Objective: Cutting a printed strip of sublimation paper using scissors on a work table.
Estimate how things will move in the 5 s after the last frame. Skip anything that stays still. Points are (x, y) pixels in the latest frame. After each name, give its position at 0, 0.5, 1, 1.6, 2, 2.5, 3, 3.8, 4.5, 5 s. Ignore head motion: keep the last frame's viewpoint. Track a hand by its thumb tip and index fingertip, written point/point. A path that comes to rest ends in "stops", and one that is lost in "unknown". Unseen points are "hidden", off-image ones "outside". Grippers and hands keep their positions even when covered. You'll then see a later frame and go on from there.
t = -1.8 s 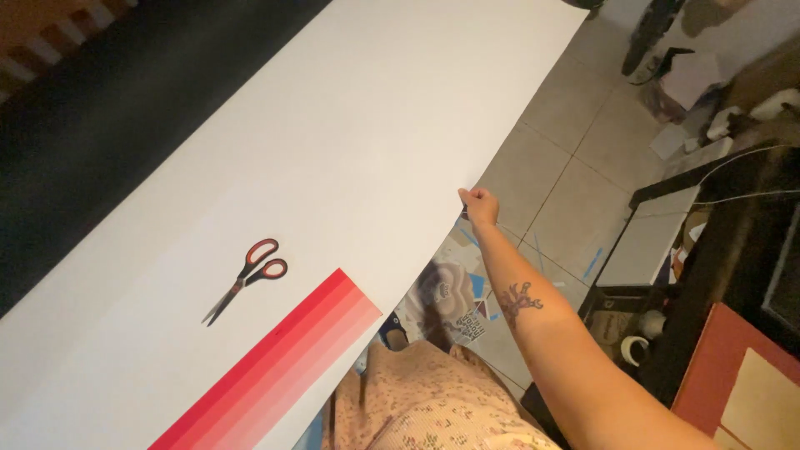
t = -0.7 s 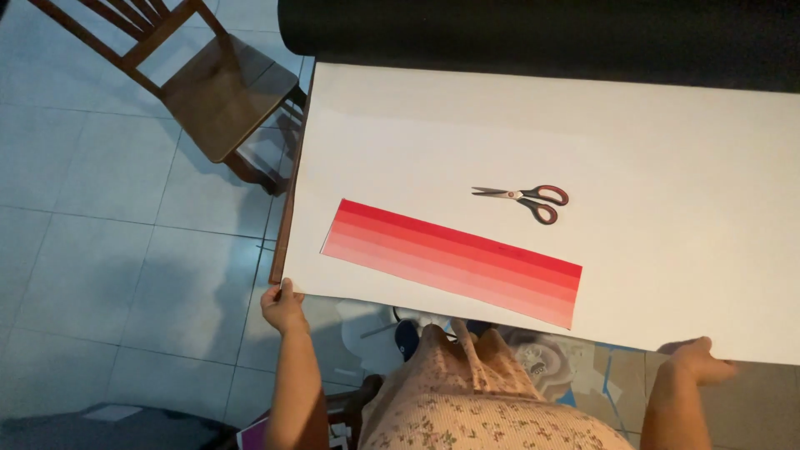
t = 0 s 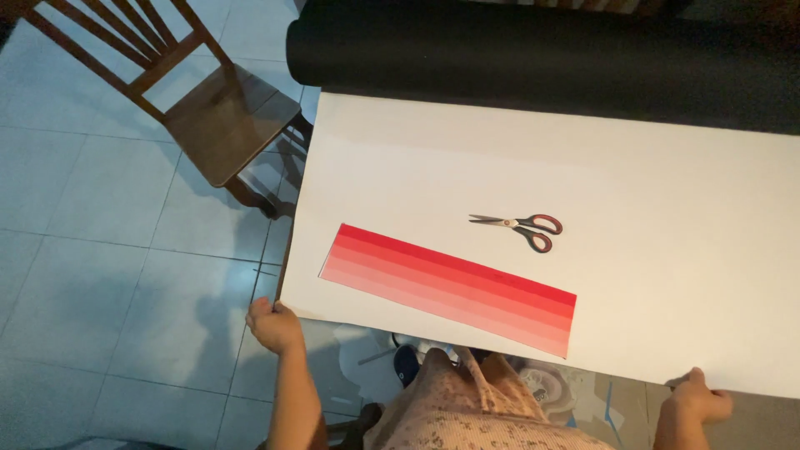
large white sheet with black rolled end: (575, 212) (575, 212) (563, 217) (563, 217) (563, 217) (563, 217) (563, 217) (476, 207) (467, 194) (500, 193)
left hand: (277, 301)/(269, 298) (319, 237)/(297, 222) (317, 218)/(295, 203) (326, 217)/(299, 202) (337, 220)/(308, 192) (330, 157)/(317, 135) (304, 115)/(307, 108) (327, 50)/(323, 47) unknown

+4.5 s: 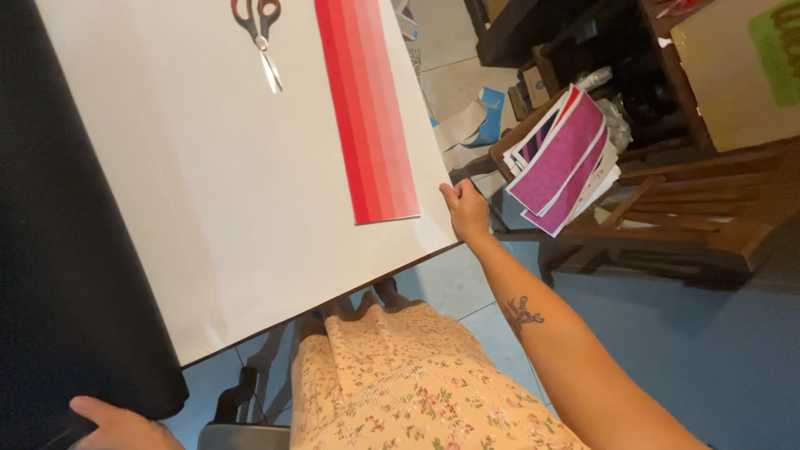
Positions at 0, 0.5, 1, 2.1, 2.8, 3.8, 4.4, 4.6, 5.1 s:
red-to-pink striped paper strip: (366, 100) (366, 100) (366, 100) (366, 100) (366, 100) (384, 121) (390, 131) stops
large white sheet with black rolled end: (219, 138) (207, 82) outside (251, 28) stops
right hand: (445, 186)/(458, 200) (452, 210)/(459, 208) (443, 217)/(452, 217) (458, 201)/(455, 196) (413, 178)/(416, 153) (425, 197)/(431, 188) (431, 207)/(440, 197) (434, 209)/(443, 200) (437, 210)/(445, 202)

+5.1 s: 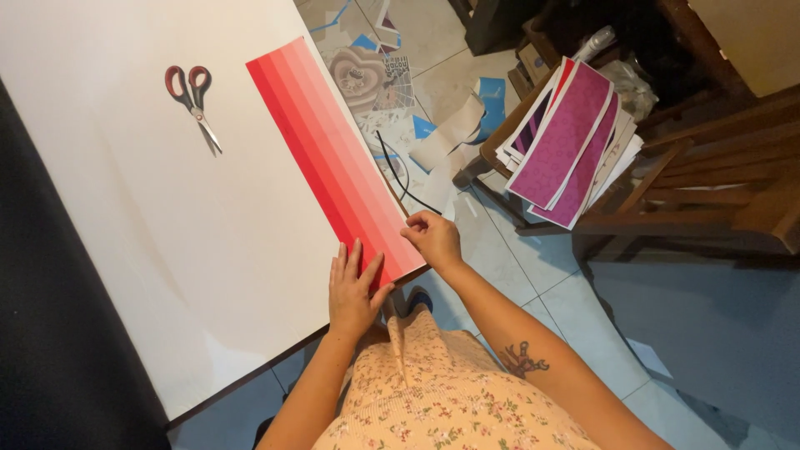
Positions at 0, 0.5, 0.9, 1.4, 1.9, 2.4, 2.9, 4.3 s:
left hand: (394, 285)/(382, 253) (374, 248)/(334, 218) (319, 159)/(284, 144) (317, 154)/(282, 139) (337, 203)/(304, 182) (368, 274)/(333, 245) (370, 312)/(343, 268) (297, 224)/(285, 209)
right hand: (401, 235)/(408, 224) (397, 230)/(404, 217) (403, 240)/(407, 226) (402, 240)/(406, 226) (402, 241)/(406, 226) (408, 232)/(410, 221) (409, 224)/(407, 214) (419, 230)/(418, 221)

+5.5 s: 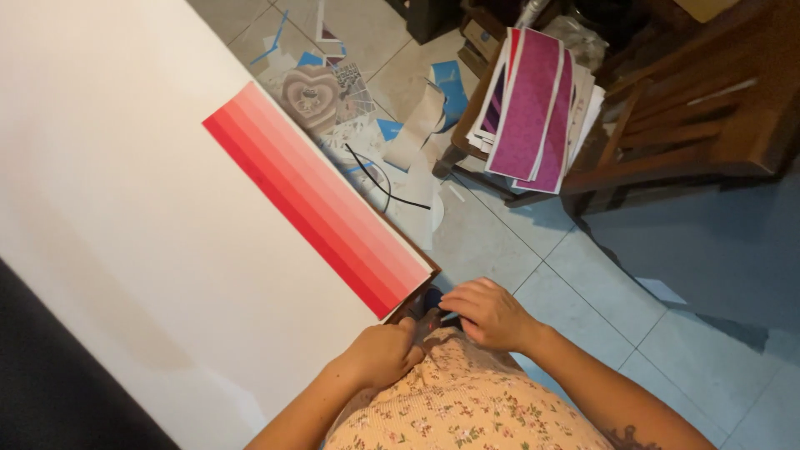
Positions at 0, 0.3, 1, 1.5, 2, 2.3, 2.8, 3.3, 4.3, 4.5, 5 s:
red and black scissors: (438, 315) (485, 339) (507, 329) (497, 336) (494, 352) (511, 359) (520, 320) (545, 410) (534, 430) (537, 432) (541, 432)
red-to-pink striped paper strip: (320, 200) (320, 200) (320, 200) (320, 200) (315, 198) (309, 196) (381, 275) (390, 355) (422, 393) (425, 397) (429, 405)
left hand: (420, 348)/(408, 340) (445, 356)/(441, 339) (479, 316)/(469, 318) (460, 324)/(455, 334) (405, 279)/(414, 265) (385, 283)/(411, 246) (408, 285)/(396, 263) (388, 349)/(395, 335) (412, 375)/(410, 372) (414, 381)/(403, 385) (415, 394)/(412, 390)
right hand: (461, 315)/(442, 308) (493, 322)/(482, 330) (502, 347)/(505, 313) (503, 348)/(500, 332) (486, 369)/(494, 353) (481, 368)/(493, 367) (450, 348)/(471, 309) outside/(511, 393) (530, 422)/(548, 421) (530, 417)/(556, 419) (535, 419)/(567, 423)

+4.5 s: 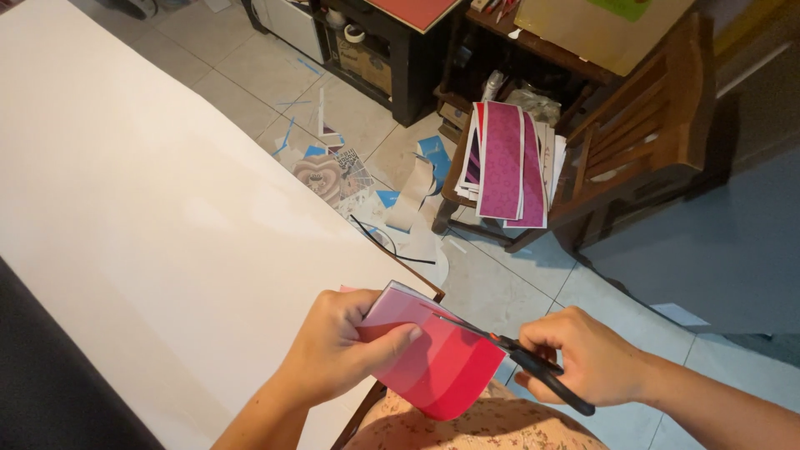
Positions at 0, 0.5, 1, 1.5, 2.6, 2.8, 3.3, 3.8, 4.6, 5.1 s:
red and black scissors: (509, 345) (511, 348) (507, 347) (502, 345) (521, 318) (495, 286) (590, 299) (425, 324) (436, 301) (437, 299)
red-to-pink striped paper strip: (428, 356) (433, 363) (445, 371) (465, 382) (477, 396) (474, 390) (431, 337) (328, 256) (322, 253) (323, 251)
left hand: (412, 327)/(406, 337) (415, 336)/(414, 341) (426, 345)/(422, 350) (443, 351)/(436, 358) (460, 369)/(453, 369) (460, 361)/(456, 353) (300, 328)/(303, 318) (280, 242)/(260, 231) (278, 247)/(269, 251) (275, 244)/(267, 249)
right hand: (525, 380)/(546, 374) (532, 384)/(557, 378) (514, 386)/(556, 371) (512, 392)/(550, 370) (499, 339)/(527, 349) (487, 352)/(491, 343) (549, 337)/(568, 344) (404, 329)/(409, 337) (414, 312)/(423, 316) (417, 308)/(424, 312)

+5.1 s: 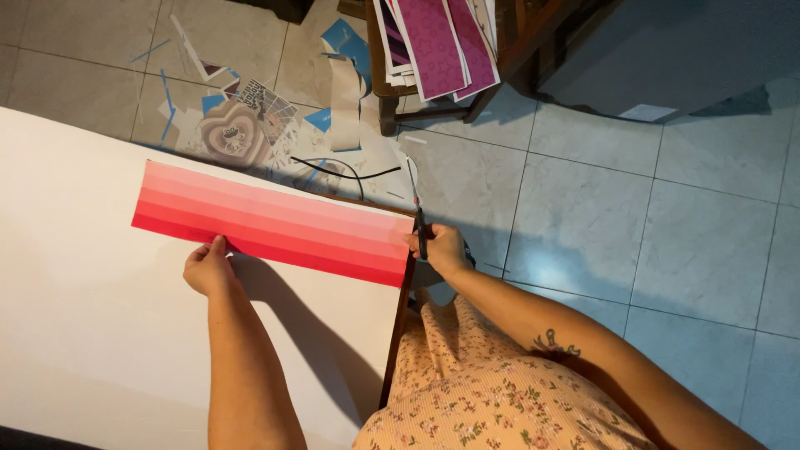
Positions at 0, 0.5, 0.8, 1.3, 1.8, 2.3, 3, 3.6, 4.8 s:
red and black scissors: (420, 220) (423, 221) (423, 221) (447, 260) (466, 303) (460, 302) (457, 301) (454, 303) (432, 300)
left hand: (219, 239)/(214, 248) (218, 235)/(212, 244) (219, 234)/(212, 243) (298, 225)/(268, 209) (338, 216)/(304, 193) (356, 228)/(315, 198) stops
right hand: (403, 239)/(412, 238) (407, 240)/(411, 239) (406, 239)/(411, 237) (442, 285)/(457, 285) (467, 325)/(490, 317) (461, 329)/(482, 321) (464, 329)/(482, 321) (459, 327)/(477, 320) (436, 324)/(462, 316)

